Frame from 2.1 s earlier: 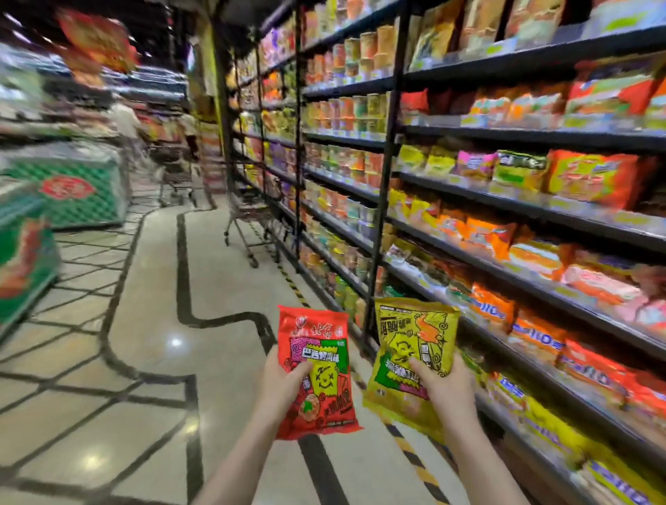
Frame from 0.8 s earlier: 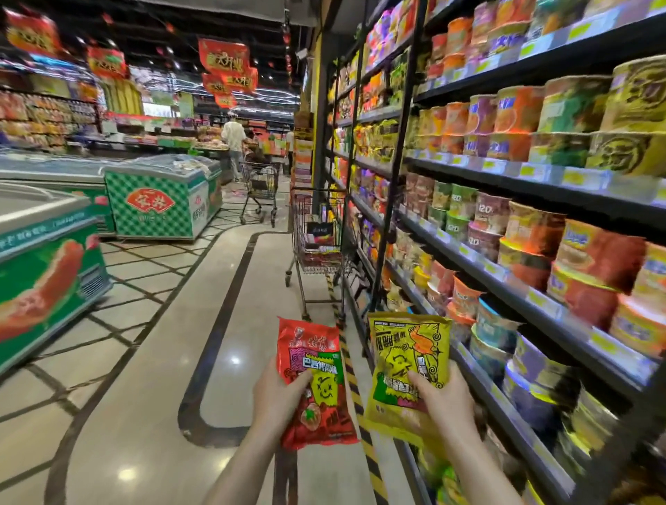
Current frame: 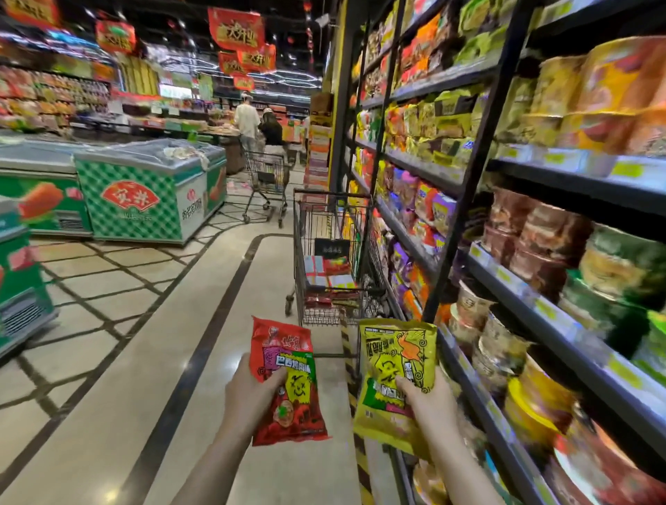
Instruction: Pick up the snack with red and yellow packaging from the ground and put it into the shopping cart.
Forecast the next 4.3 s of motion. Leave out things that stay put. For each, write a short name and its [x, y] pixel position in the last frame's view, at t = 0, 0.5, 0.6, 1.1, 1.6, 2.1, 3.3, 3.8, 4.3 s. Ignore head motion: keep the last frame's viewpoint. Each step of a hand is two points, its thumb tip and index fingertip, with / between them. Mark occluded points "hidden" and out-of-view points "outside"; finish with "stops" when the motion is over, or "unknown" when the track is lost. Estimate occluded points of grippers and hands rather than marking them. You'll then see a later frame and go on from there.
red snack bag with cartoon face: [286, 382] [321, 257] [324, 244] [323, 234] [319, 258] [318, 277] [315, 242] hidden hidden
yellow snack bag with cartoon face: [394, 382] [372, 268] [369, 256] [351, 243] [339, 261] [342, 280] [336, 235] hidden hidden
left hand: [292, 364]/[277, 354] [320, 260]/[311, 256] [325, 246]/[315, 247] [323, 236]/[316, 237] [317, 258]/[310, 258] [316, 277]/[303, 274] [286, 237]/[281, 234] [125, 283]/[99, 277] outside
right hand: [392, 378]/[406, 367] [372, 270]/[382, 265] [370, 261]/[377, 256] [351, 244]/[360, 246] [340, 259]/[349, 262] [344, 275]/[355, 277] [308, 231]/[303, 225] [164, 256]/[144, 250] outside

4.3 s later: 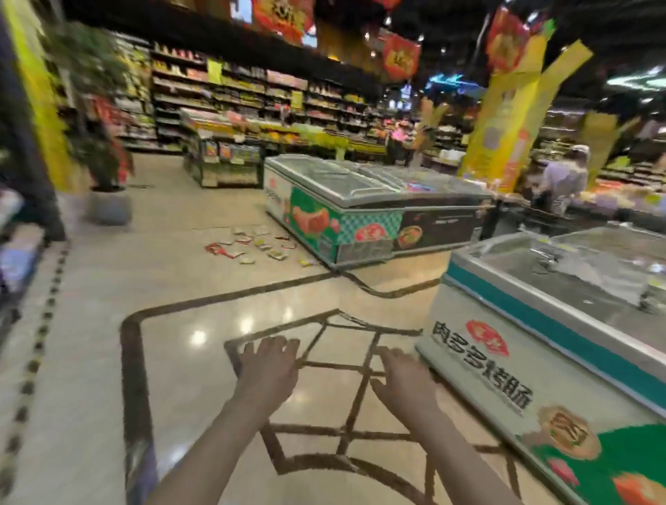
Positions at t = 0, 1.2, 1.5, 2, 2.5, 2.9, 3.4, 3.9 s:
left hand: [297, 358]/[299, 330] [233, 223]/[234, 213] [232, 203]/[229, 195] [226, 185]/[224, 181] [223, 189]/[221, 188] [218, 207]/[214, 209] [215, 244]/[210, 248] [216, 249]/[213, 250]
right hand: [372, 371]/[371, 341] [267, 206]/[269, 201] [259, 198]/[260, 194] [245, 187]/[248, 185] [242, 190]/[245, 190] [239, 209]/[242, 210] [234, 248]/[240, 252] [232, 250]/[235, 251]

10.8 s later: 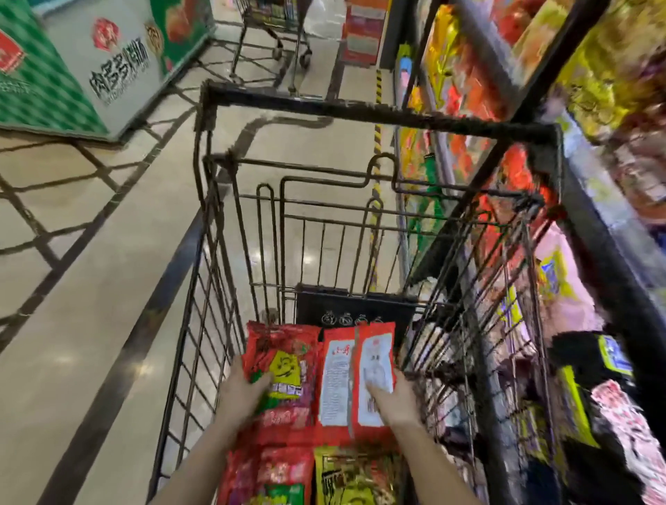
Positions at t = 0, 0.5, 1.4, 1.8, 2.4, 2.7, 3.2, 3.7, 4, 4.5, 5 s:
red snack bag with cartoon face: [281, 379] [283, 372] [269, 424] [269, 424] hidden hidden hidden hidden hidden hidden hidden
red snack bag with white label panels: [356, 381] [360, 385] [361, 420] [361, 420] hidden hidden hidden hidden hidden hidden hidden
left hand: [275, 375]/[250, 361] [284, 364]/[258, 353] outside unknown
right hand: [364, 383]/[384, 374] [384, 388]/[396, 377] outside unknown

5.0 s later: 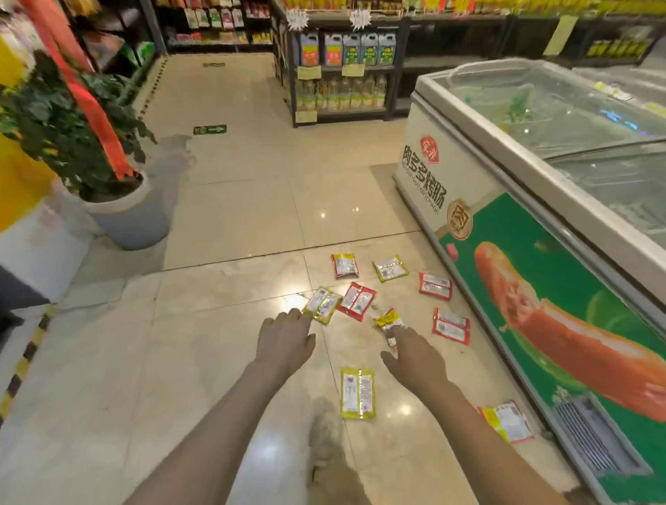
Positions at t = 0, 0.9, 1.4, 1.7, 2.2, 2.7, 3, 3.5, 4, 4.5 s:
yellow snack bag with white label panels: [322, 304] [322, 304] [325, 305] [325, 303] [332, 260] [284, 176] [156, 193] hidden hidden hidden
red snack bag with white label panels: [356, 301] [356, 301] [358, 302] [359, 297] [369, 258] [330, 156] [210, 141] hidden hidden hidden
left hand: [314, 327]/[309, 309] [323, 284]/[320, 280] [331, 302]/[317, 295] [326, 297]/[320, 294] [328, 254]/[328, 253] [274, 166]/[273, 167] [133, 190]/[128, 180] unknown
right hand: [382, 348]/[386, 328] [354, 289]/[358, 288] [354, 302]/[367, 306] [356, 298]/[358, 295] [365, 261]/[369, 255] [323, 164]/[325, 154] [206, 155]/[201, 139] unknown

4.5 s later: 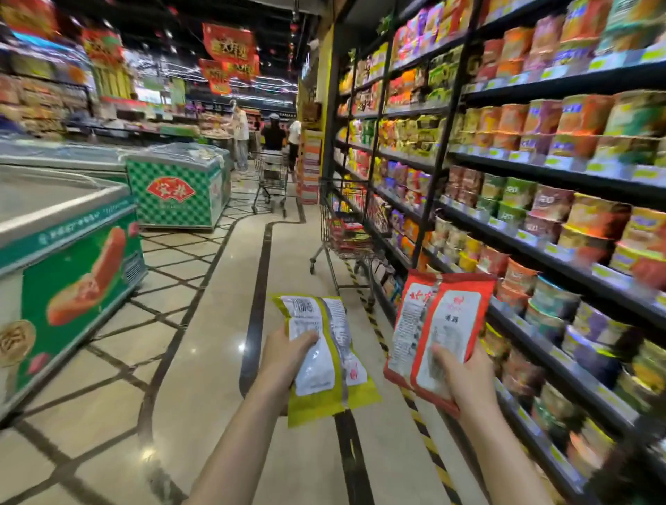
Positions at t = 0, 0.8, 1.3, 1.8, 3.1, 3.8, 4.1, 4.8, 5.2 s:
yellow snack bag with white label panels: [324, 355] [356, 215] [356, 204] [359, 208] [343, 235] [342, 236] [342, 236] hidden hidden
red snack bag with white label panels: [437, 338] [397, 211] [388, 206] [383, 209] [359, 238] [361, 219] [361, 219] hidden hidden
left hand: [314, 333]/[316, 320] [353, 207]/[353, 203] [353, 200]/[354, 196] [358, 203]/[357, 205] [345, 230]/[334, 231] [347, 217]/[343, 216] [341, 205]/[336, 203] [311, 225]/[302, 222] [335, 267]/[327, 269]
right hand: [433, 349]/[440, 329] [395, 215]/[399, 211] [388, 207]/[391, 205] [384, 209]/[385, 209] [363, 233]/[366, 235] [362, 216]/[359, 214] [351, 201]/[348, 199] [306, 215]/[295, 211] [314, 255]/[302, 253]

